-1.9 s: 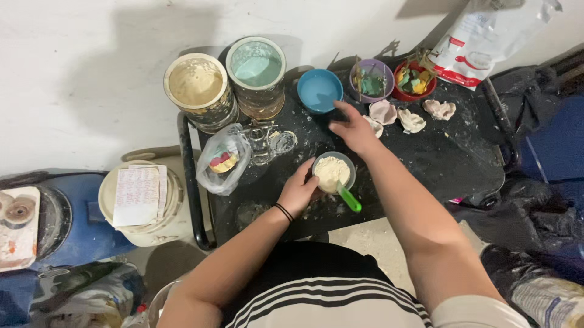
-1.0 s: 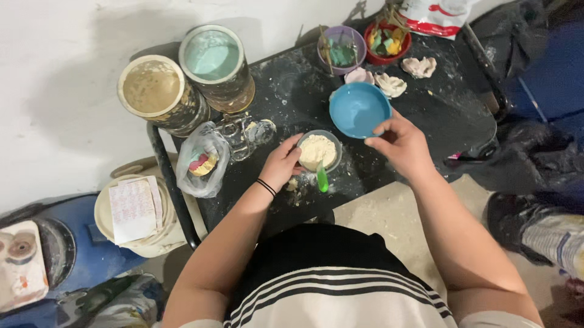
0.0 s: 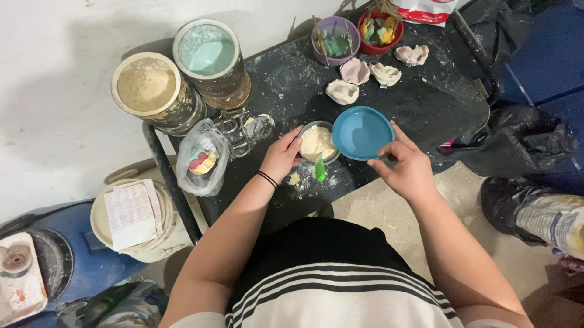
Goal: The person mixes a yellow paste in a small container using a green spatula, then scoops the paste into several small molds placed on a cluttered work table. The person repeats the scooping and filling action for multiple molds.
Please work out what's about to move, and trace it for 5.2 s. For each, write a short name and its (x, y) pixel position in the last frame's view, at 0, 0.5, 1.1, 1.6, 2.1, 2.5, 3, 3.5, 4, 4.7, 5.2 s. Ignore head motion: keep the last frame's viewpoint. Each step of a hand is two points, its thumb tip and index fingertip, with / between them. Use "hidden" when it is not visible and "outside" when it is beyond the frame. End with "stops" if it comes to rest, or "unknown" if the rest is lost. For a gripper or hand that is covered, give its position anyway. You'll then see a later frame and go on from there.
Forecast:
blue plastic bowl: (362, 133) (360, 129) (361, 127) (361, 125) (307, 80) (281, 71) stops
small clear mixing cup: (318, 143) (318, 143) (319, 143) (319, 143) (318, 143) (318, 143) (319, 143) (336, 141) stops
green spatula: (319, 168) (319, 168) (319, 168) (319, 168) (319, 168) (319, 168) (319, 168) (373, 135) (372, 146) (366, 135) (366, 139)
left hand: (299, 138)/(300, 128) (299, 139)/(300, 128) (299, 138)/(299, 129) (298, 138)/(299, 128) (290, 145)/(288, 134) (280, 156)/(276, 144) (320, 164)/(301, 119) (339, 165)/(325, 117) (341, 164)/(326, 118) (339, 157)/(330, 130) (340, 160)/(329, 127)
right hand: (372, 160)/(381, 153) (371, 156)/(379, 149) (371, 154)/(380, 147) (373, 153)/(381, 146) (320, 104)/(326, 97) (293, 93)/(296, 88) (349, 158)/(332, 128) (359, 143)/(358, 132) (351, 157)/(346, 151) (343, 144)/(341, 139) (344, 149)/(342, 144)

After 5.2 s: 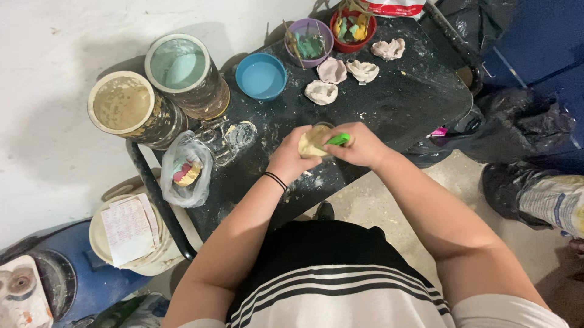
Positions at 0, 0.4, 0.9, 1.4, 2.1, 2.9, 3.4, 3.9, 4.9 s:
blue plastic bowl: (261, 77) (261, 77) (261, 77) (261, 77) (261, 77) (261, 77) (261, 77) (258, 78) (360, 117)
green spatula: (337, 139) (346, 136) (342, 130) (337, 129) (346, 145) (325, 138) (335, 158) stops
left hand: (321, 161)/(309, 129) (317, 157)/(310, 135) (320, 163)/(308, 128) (321, 163)/(308, 127) (322, 164)/(307, 125) (322, 163)/(309, 125) (320, 170)/(299, 121) (302, 198)/(288, 166) (312, 190)/(302, 157)
right hand: (323, 150)/(321, 145) (334, 147)/(331, 141) (330, 137)/(327, 134) (326, 140)/(324, 132) (334, 152)/(329, 146) (313, 146)/(312, 139) (348, 124)/(326, 125) (272, 106)/(272, 90) (366, 146)/(375, 136)

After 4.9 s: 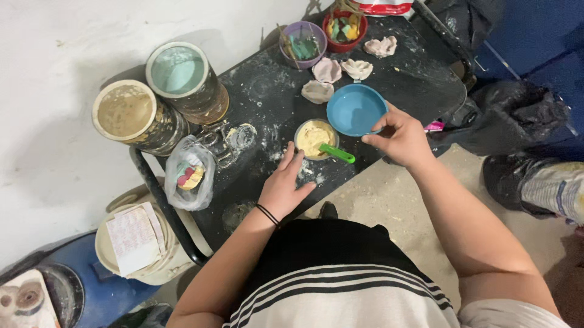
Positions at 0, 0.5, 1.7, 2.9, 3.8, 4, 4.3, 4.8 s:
blue plastic bowl: (357, 110) (357, 119) (352, 119) (260, 75) stops
green spatula: (337, 153) (337, 153) (337, 153) (337, 153) (339, 135) (347, 141) (332, 134) (334, 134)
left hand: (314, 185)/(302, 153) (317, 186)/(303, 154) (314, 185)/(301, 154) (292, 190)/(279, 164) (326, 162)/(305, 120) (326, 162)/(304, 121) (325, 160)/(305, 122) (323, 156)/(307, 124)
right hand: (364, 139)/(372, 129) (366, 146)/(375, 138) (365, 145)/(372, 136) (282, 96)/(273, 81) (332, 138)/(326, 132) (334, 152)/(332, 146) (324, 140)/(315, 137) (321, 145)/(319, 139)

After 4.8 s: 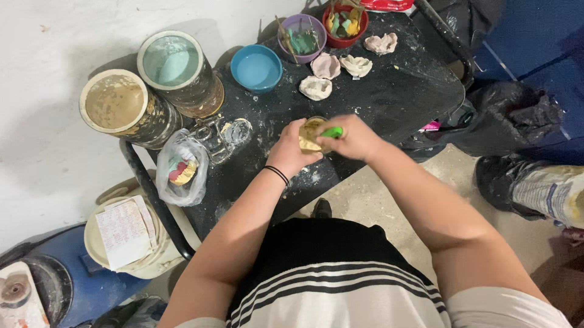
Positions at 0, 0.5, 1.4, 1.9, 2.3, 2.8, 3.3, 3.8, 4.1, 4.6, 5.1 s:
small clear mixing cup: (315, 137) (314, 135) (330, 142) (324, 132) (315, 121) (317, 129) stops
green spatula: (330, 133) (330, 134) (333, 118) (336, 106) (328, 128) (330, 127) (332, 126) hidden hidden hidden hidden
left hand: (319, 154)/(304, 121) (320, 156)/(304, 121) (310, 115)/(330, 118) (309, 113)/(319, 110) (294, 100)/(308, 98) (295, 112)/(311, 111) (291, 111)/(309, 112) (297, 109)/(312, 111) stops
right hand: (317, 144)/(315, 137) (314, 142)/(313, 137) (335, 113)/(322, 110) (346, 95)/(352, 98) (337, 132)/(356, 131) (337, 133)/(344, 137) (350, 126)/(357, 129) (342, 135)/(347, 132) (340, 131)/(349, 131) stops

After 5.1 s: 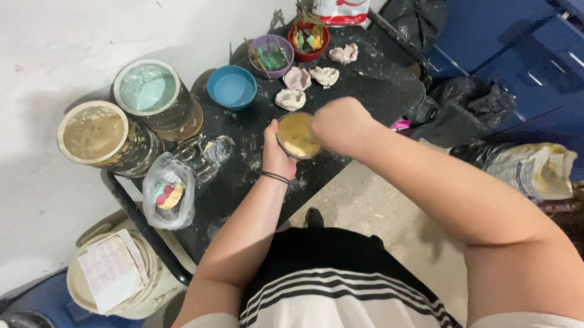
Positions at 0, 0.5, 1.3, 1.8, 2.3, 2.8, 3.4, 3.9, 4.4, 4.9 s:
small clear mixing cup: (298, 136) (301, 135) (298, 130) (301, 131) (302, 133) (302, 131) (303, 131) (305, 131) (302, 133) (310, 138)
green spatula: hidden (308, 132) (310, 133) (311, 134) (309, 128) (310, 118) (310, 134) (308, 129) (310, 122) (318, 127)
left hand: (276, 118)/(289, 122) (279, 117)/(293, 121) (272, 114)/(289, 118) (276, 112)/(290, 117) (280, 114)/(293, 118) (278, 114)/(293, 116) (280, 111)/(293, 114) (282, 113)/(295, 116) (281, 115)/(295, 118) (289, 120)/(303, 123)
right hand: (321, 133)/(329, 133) (321, 130)/(329, 127) (329, 122)/(336, 127) (323, 128)/(332, 129) (319, 130)/(329, 125) (321, 118)/(330, 118) (324, 130)/(331, 131) (320, 126)/(330, 124) (318, 122)/(330, 122) (330, 128)/(344, 129)

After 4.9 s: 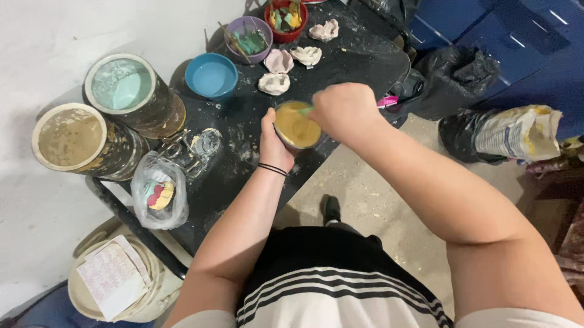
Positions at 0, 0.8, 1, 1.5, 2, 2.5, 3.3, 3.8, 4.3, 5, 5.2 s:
small clear mixing cup: (297, 124) (328, 95) (344, 91) (347, 93) (350, 91) (355, 93) stops
green spatula: (304, 111) (388, 80) (365, 86) (380, 92) (379, 74) (399, 71) (436, 45) (441, 52) (391, 71) (379, 96) (377, 103)
pale pink dental mold: (323, 30) (323, 30) (323, 30) (323, 30) (323, 30) (327, 36) (389, 57) (392, 64) (351, 73) (331, 101) (330, 95)
left hand: (274, 107)/(289, 110) (296, 85)/(311, 84) (313, 80)/(327, 79) (317, 92)/(322, 84) (335, 106)/(327, 85) (330, 52)/(326, 14) (389, 83)/(375, 22) (390, 92)/(376, 35) (368, 92)/(336, 53) (348, 109)/(319, 98) (347, 99)/(320, 93)
right hand: (317, 111)/(331, 111) (411, 82)/(400, 79) (382, 86)/(379, 93) (389, 91)/(384, 109) (387, 77)/(379, 88) (405, 75)/(393, 87) (402, 66)/(418, 66) (406, 73)/(422, 75) (398, 83)/(405, 84) (376, 101)/(374, 93) (376, 105)/(373, 100)

